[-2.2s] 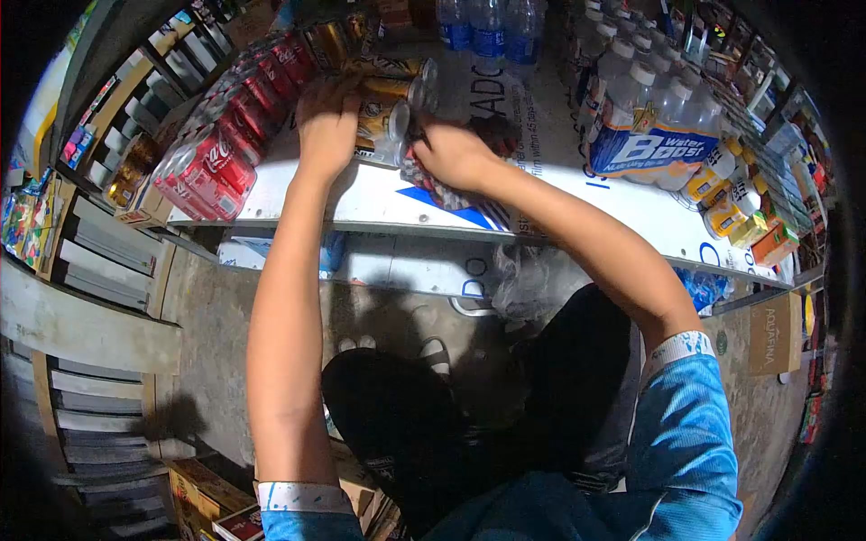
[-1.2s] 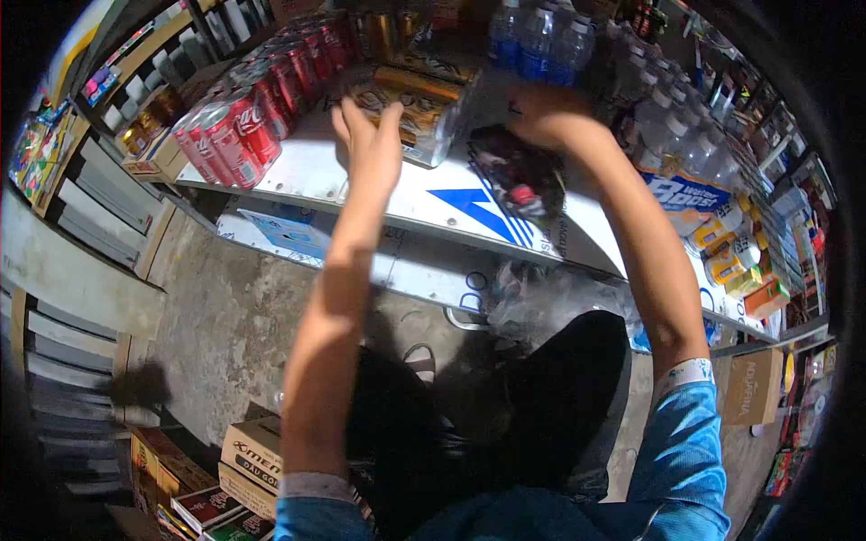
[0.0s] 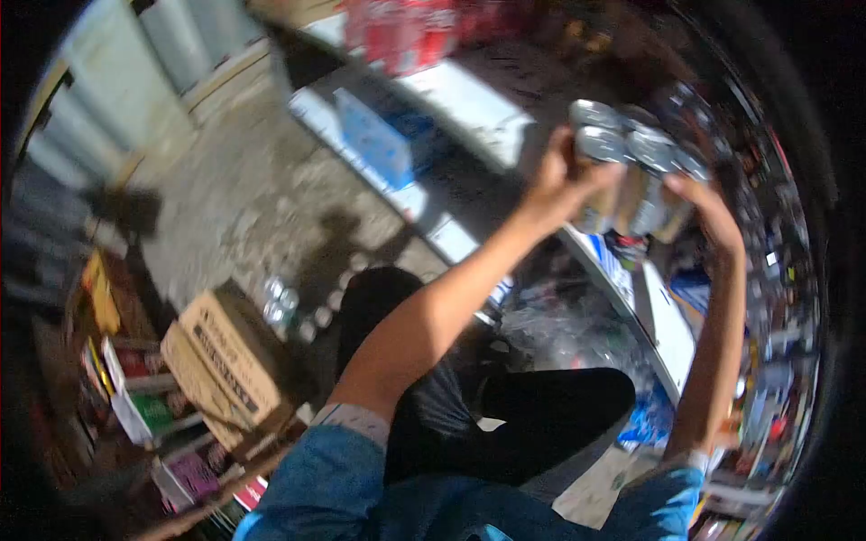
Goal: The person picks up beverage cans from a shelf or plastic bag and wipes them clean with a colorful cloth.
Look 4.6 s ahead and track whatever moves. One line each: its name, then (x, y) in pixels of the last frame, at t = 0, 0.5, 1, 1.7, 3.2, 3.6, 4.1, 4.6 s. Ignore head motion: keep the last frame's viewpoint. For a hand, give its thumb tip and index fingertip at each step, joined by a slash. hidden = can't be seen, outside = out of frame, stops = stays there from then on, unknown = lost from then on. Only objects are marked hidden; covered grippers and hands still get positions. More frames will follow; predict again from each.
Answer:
shrink-wrapped six-pack of gold cans: (633, 173) (434, 146) (285, 230) (310, 254) (336, 258) stops
left hand: (617, 174)/(596, 136) (411, 208)/(344, 74) (298, 257)/(249, 217) (317, 280)/(284, 241) (347, 256)/(332, 186) (536, 383)/(555, 298) (591, 365)/(613, 296) (524, 126)/(532, 110)
right hand: (674, 182)/(663, 171) (473, 247)/(487, 42) (329, 239)/(293, 195) (342, 256)/(315, 224) (582, 307)/(574, 275) (648, 341)/(644, 310) (622, 327)/(614, 298) (586, 97)/(592, 86)

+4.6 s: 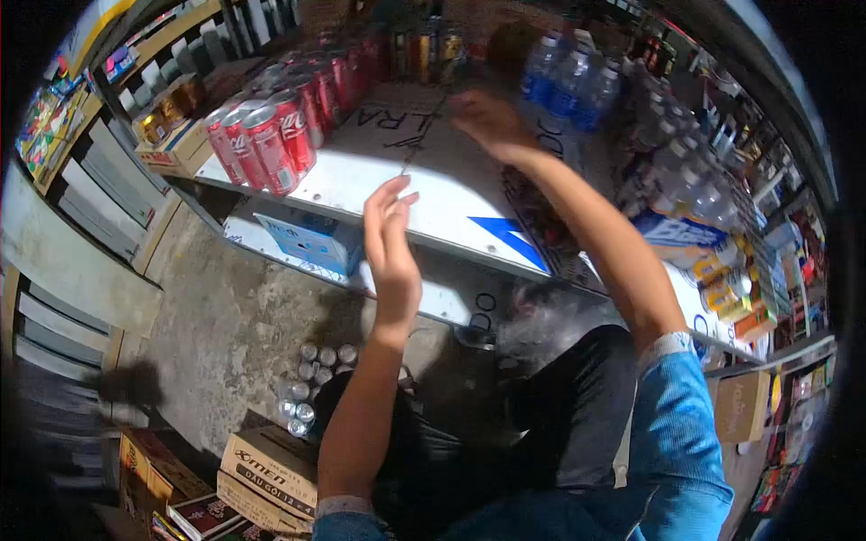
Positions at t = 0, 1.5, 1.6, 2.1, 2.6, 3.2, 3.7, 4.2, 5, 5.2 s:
shrink-wrapped six-pack of gold cans: (428, 51) (455, 170) (452, 168) (468, 179) (456, 175) (522, 212) (513, 212) (512, 186) (511, 196) (485, 179)
colorful patterned cloth: (539, 206) (539, 206) (539, 206) (571, 211) (611, 191) (593, 176) (576, 175) (488, 269) (580, 172) (529, 211)
left hand: (392, 206)/(398, 178) (379, 207)/(372, 186) (380, 208)/(368, 185) (450, 236)/(400, 200) (486, 236)/(386, 172) (529, 284)/(490, 198) (544, 288)/(499, 190) (507, 270)/(457, 198) (534, 271)/(468, 194) (522, 252)/(438, 177)
right hand: (452, 120)/(455, 104) (480, 217)/(501, 171) (513, 210)/(525, 164) (582, 216)/(591, 191) (634, 188)/(632, 163) (579, 176)/(579, 146) (573, 200)/(582, 162) (518, 304)/(498, 280) (560, 194)/(561, 160) (546, 230)/(535, 207)

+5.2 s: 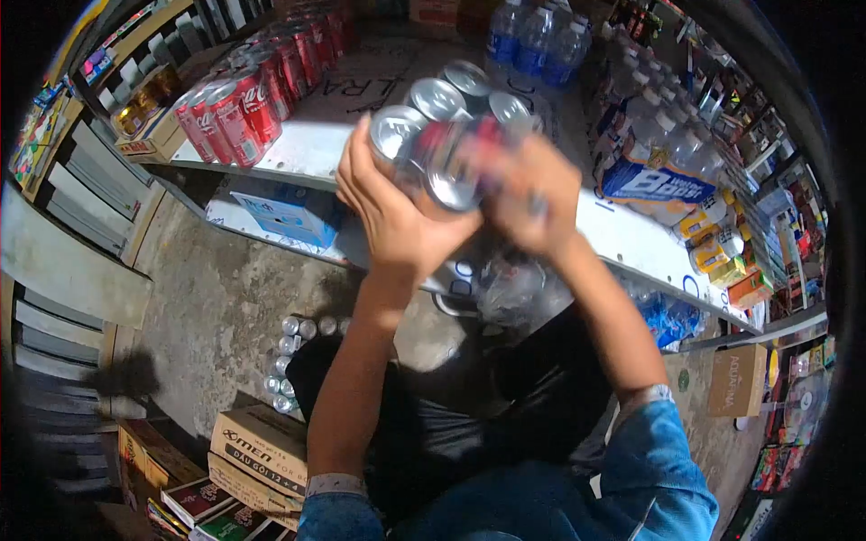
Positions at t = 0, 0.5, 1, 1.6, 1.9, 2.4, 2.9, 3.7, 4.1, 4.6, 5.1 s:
shrink-wrapped six-pack of gold cans: (447, 135) (405, 145) (422, 143) (450, 141) (425, 143) (425, 139) (431, 149) (454, 138) (457, 133) (447, 130) (420, 147)
colorful patterned cloth: (476, 151) (449, 114) (507, 130) (563, 150) (523, 134) (551, 153) (548, 176) (561, 149) (554, 150) (546, 151) (498, 169)
left hand: (474, 196)/(367, 119) (454, 190)/(316, 123) unknown
right hand: (491, 166)/(475, 142) (462, 114)/(464, 86) unknown

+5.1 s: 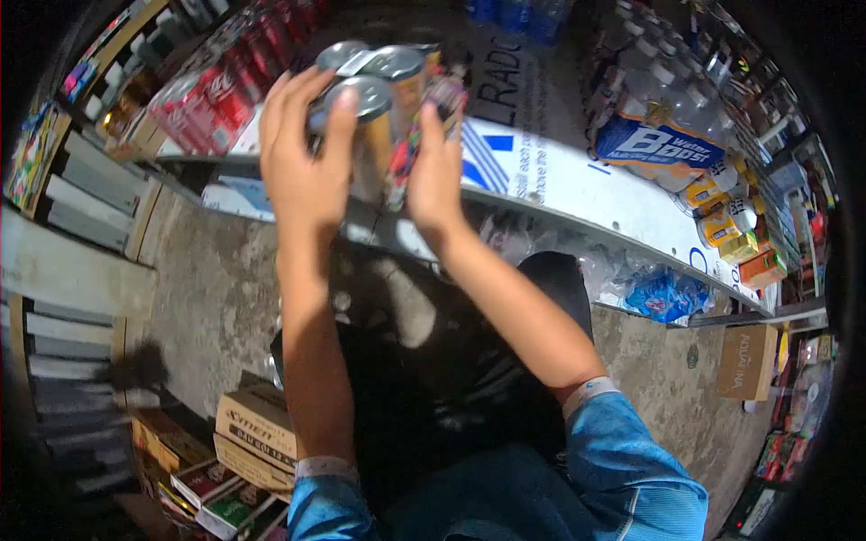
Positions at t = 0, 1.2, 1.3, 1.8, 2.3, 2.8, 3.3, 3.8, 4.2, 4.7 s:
shrink-wrapped six-pack of gold cans: (369, 115) (323, 126) (310, 130) (386, 106) (424, 100) (423, 101) (428, 94) (436, 97) (444, 97) (432, 89)
colorful patterned cloth: (426, 128) (423, 118) (452, 79) (473, 125) (474, 144) (471, 152) (487, 122) (504, 155) (502, 115) (476, 158)
left hand: (354, 102)/(328, 78) (386, 130)/(319, 82) (384, 131)/(321, 86) (390, 48)/(370, 44) (446, 45)/(389, 47) (445, 49)/(389, 44) (441, 49)/(391, 38) (396, 46)/(362, 53) (437, 46)/(386, 42) (388, 48)/(377, 45)
right hand: (430, 105)/(433, 87) (430, 109)/(430, 84) (445, 49)/(427, 50) (509, 88)/(474, 91) (496, 89)/(466, 92) (492, 101)/(475, 134) (498, 41)/(477, 51) (529, 85)/(498, 103) (483, 31)/(479, 34) (492, 34)/(459, 57)

